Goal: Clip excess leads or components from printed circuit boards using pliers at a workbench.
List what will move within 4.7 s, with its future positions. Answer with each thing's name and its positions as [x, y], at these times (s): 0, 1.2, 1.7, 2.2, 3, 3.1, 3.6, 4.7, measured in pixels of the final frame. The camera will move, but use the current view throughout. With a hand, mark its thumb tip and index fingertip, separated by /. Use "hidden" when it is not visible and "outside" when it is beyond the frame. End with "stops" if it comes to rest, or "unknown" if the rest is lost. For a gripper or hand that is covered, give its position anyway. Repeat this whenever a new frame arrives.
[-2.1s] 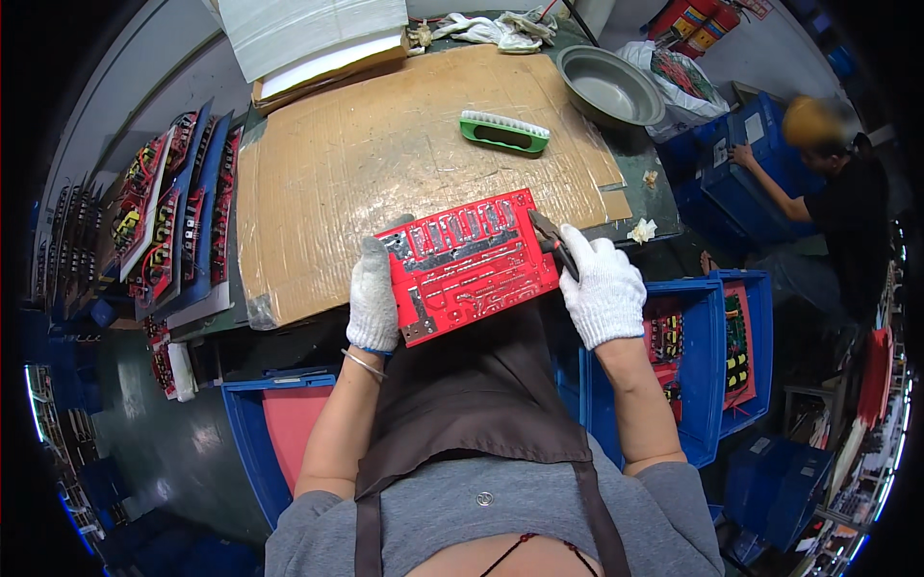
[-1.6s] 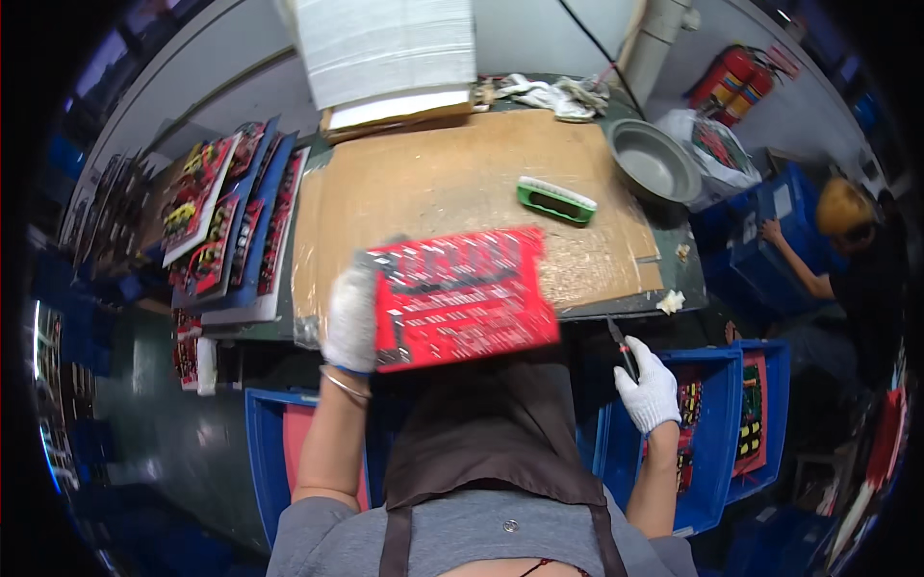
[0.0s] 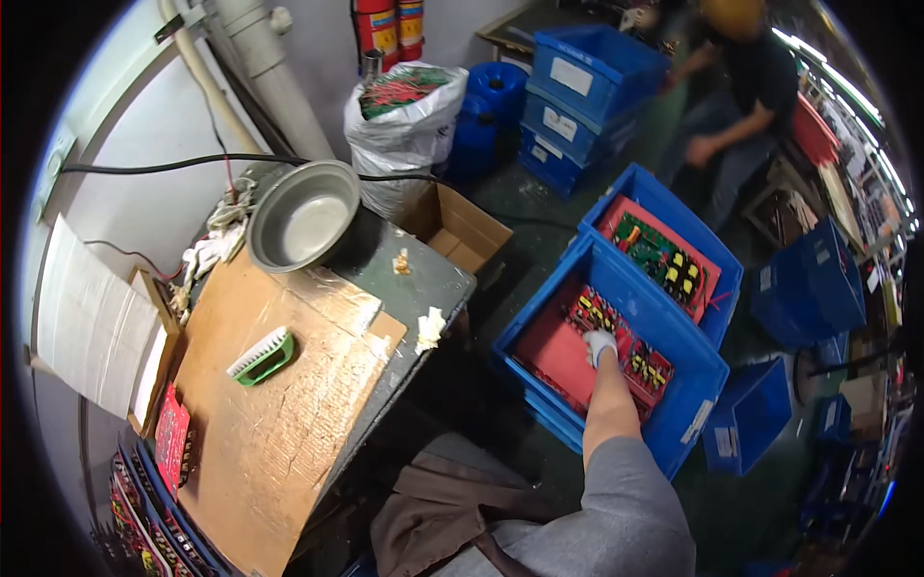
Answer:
red circuit board: [596, 317] outside hidden hidden hidden hidden outside [247, 574]
cutting pliers: hidden hidden [321, 502] [250, 464] [267, 493] [267, 498] [365, 388] [476, 309]
left hand: outside [356, 475]/[373, 461] [229, 504]/[221, 496] [232, 495]/[222, 483] outside/[178, 473] outside/[174, 476] [216, 544]/[164, 495] [231, 566]/[167, 481]
right hand: [594, 338]/[597, 330] [433, 509]/[406, 498] [334, 512]/[290, 497] [300, 462]/[223, 458] [310, 528]/[276, 506] [306, 532]/[274, 509] [394, 426]/[365, 398] [506, 328]/[488, 302]

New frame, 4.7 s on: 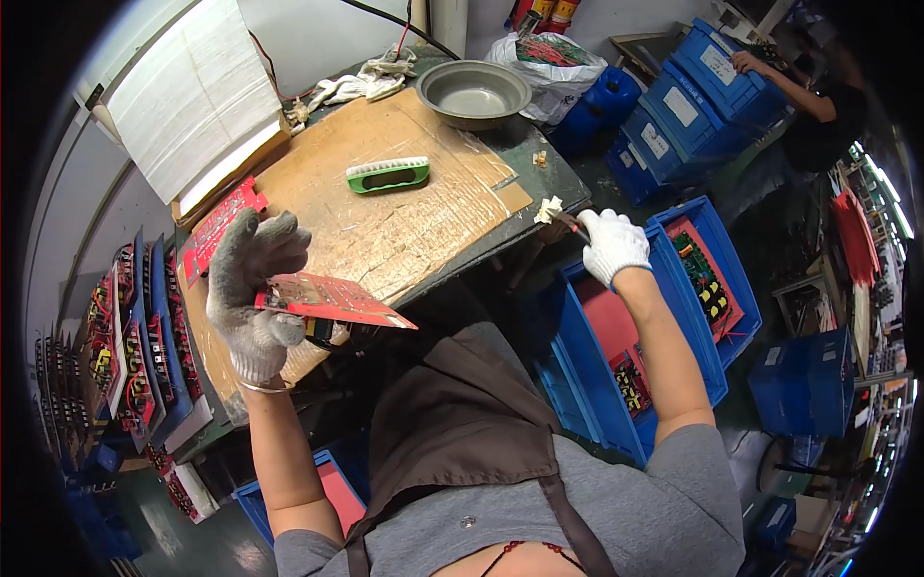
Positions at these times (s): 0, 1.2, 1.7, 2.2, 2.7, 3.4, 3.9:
red circuit board: [333, 304] [355, 339] [371, 339] [363, 291] [370, 255] [357, 248] [346, 271]
cutting pliers: [570, 224] [435, 338] [458, 331] [587, 226] [532, 244] [484, 259] [464, 291]
left hand: [290, 309]/[246, 213] [412, 395]/[347, 282] [421, 393]/[372, 289] [318, 262]/[285, 191] [344, 204]/[331, 156] [318, 203]/[312, 159] [311, 224]/[308, 183]
right hand: [588, 246]/[580, 224] [480, 349]/[431, 315] [479, 345]/[446, 332] [592, 247]/[588, 224] [552, 269]/[531, 227] [524, 283]/[484, 233] [477, 326]/[447, 309]

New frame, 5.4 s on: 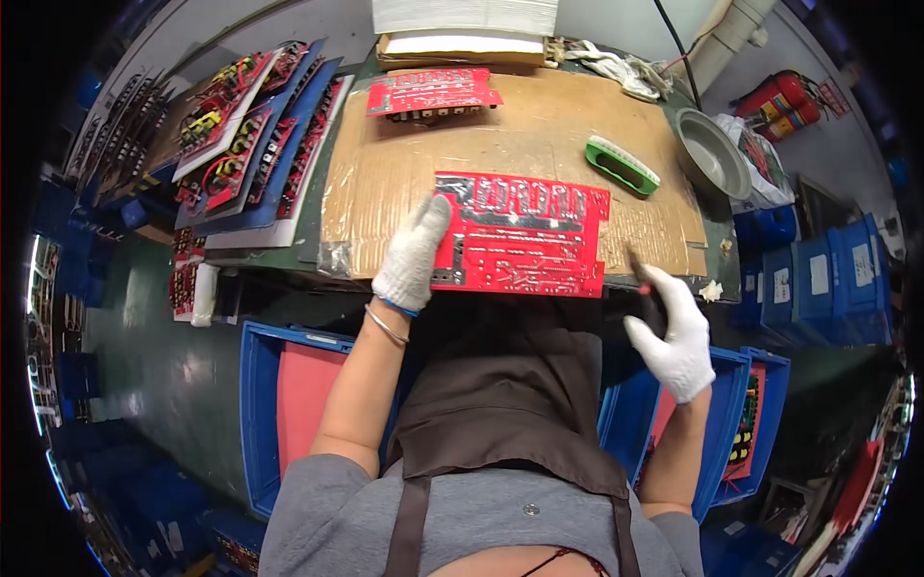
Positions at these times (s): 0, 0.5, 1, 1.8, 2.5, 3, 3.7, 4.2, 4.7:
red circuit board: [520, 235] [540, 244] [536, 245] [566, 255] [568, 261] [566, 260] [566, 259] [574, 261] [562, 261]
cutting pliers: [642, 284] [573, 248] [569, 243] [722, 328] [632, 282] [627, 273] [639, 287] [664, 287] [715, 322]
left hand: [438, 198]/[453, 198] [462, 210]/[471, 204] [463, 212]/[471, 204] [490, 209]/[503, 212] [504, 217]/[508, 212] [504, 216]/[511, 214] [501, 214]/[510, 214] [507, 214]/[515, 217] [489, 211]/[500, 216]
right hand: [636, 324]/[650, 272] [598, 283]/[587, 231] [597, 262]/[581, 232] [717, 356]/[731, 331] [640, 317]/[644, 273] [639, 304]/[638, 262] [646, 311]/[655, 273] [659, 306]/[669, 276] [711, 346]/[725, 322]

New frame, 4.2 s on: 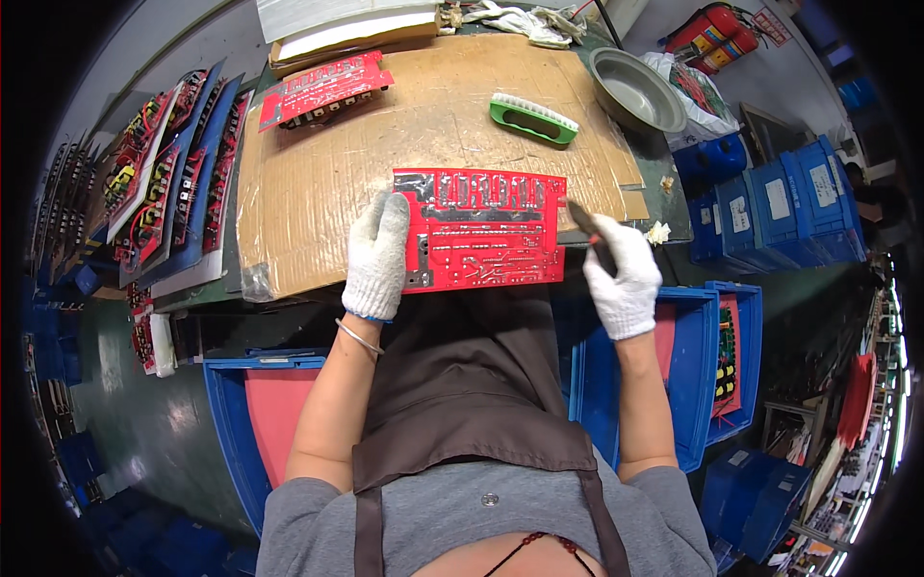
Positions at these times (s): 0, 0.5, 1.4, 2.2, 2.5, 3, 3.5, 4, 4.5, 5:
cutting pliers: [591, 234] [663, 259] [571, 269] [573, 265] [573, 257] [586, 272] [599, 260] [542, 256] [553, 269] [539, 273]
right hand: [590, 255]/[593, 221] [664, 285]/[675, 257] [585, 301]/[591, 257] [595, 297]/[592, 249] [603, 282]/[590, 236] [604, 298]/[605, 255] [596, 285]/[600, 256] [572, 282]/[563, 234] [561, 295]/[570, 265] [550, 308]/[564, 267]

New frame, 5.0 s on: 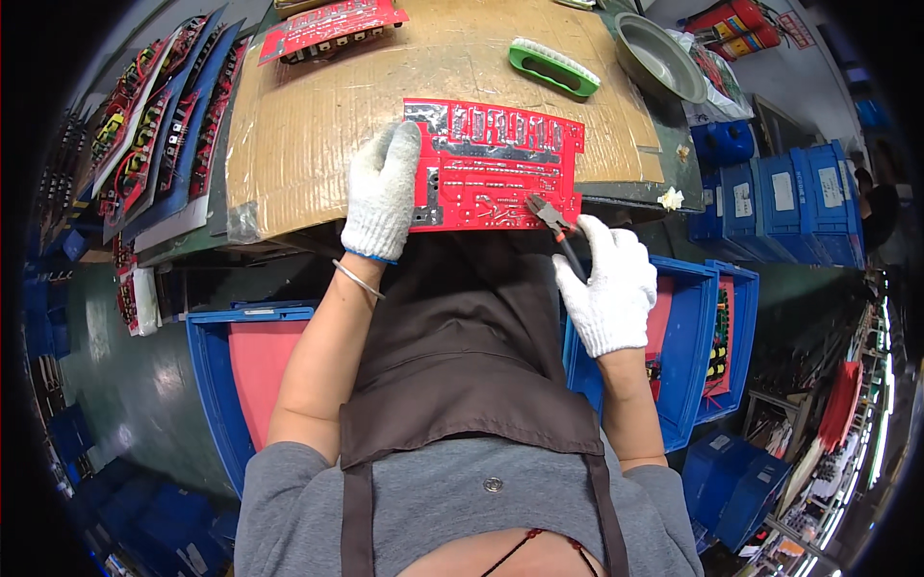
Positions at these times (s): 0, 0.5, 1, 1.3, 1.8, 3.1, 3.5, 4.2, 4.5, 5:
cutting pliers: [556, 225] [553, 231] [558, 239] [542, 236] [542, 243] [550, 249] [605, 262] [581, 226] [527, 183] [513, 161]
left hand: [407, 128]/[421, 133] [409, 126]/[426, 134] [409, 125]/[424, 130] [409, 125]/[420, 128] [409, 126]/[423, 132] [409, 128]/[426, 134] [405, 125]/[417, 135] [405, 133]/[424, 145] [410, 135]/[429, 148] [412, 136]/[431, 151]
right hand: [563, 263]/[582, 221] [555, 263]/[570, 234] [560, 274]/[579, 235] [553, 275]/[568, 227] [550, 282]/[561, 242] [539, 274]/[548, 256] [588, 288]/[613, 267] [579, 264]/[600, 210] [540, 235]/[550, 168] [545, 206]/[530, 146]

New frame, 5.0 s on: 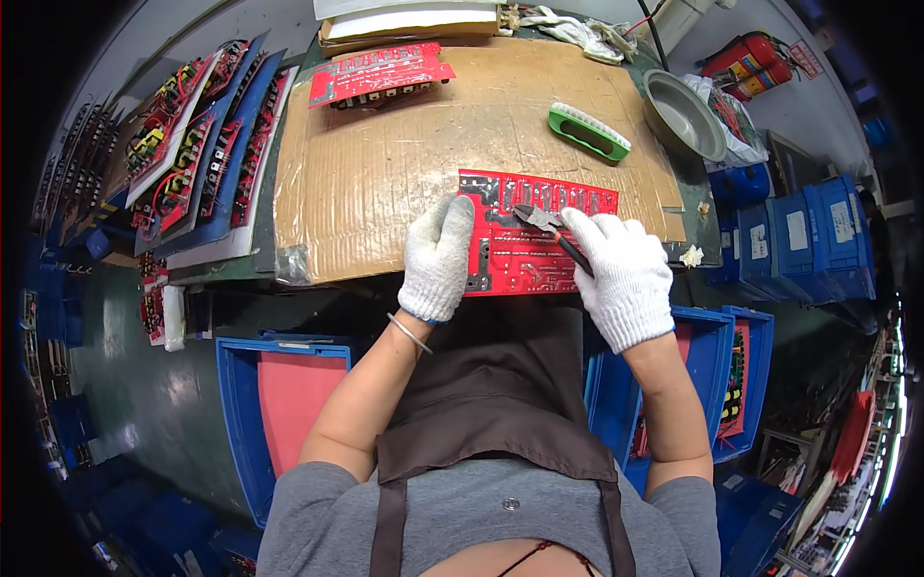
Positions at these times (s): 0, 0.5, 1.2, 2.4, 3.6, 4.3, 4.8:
cutting pliers: [553, 228] [587, 198] [584, 203] [528, 241] [609, 257] [584, 246] [579, 243]
right hand: [579, 270]/[569, 215] [590, 233]/[586, 196] [586, 235]/[590, 197] [553, 280]/[554, 224] [607, 291]/[631, 253] [594, 286]/[610, 237] [589, 290]/[604, 238]

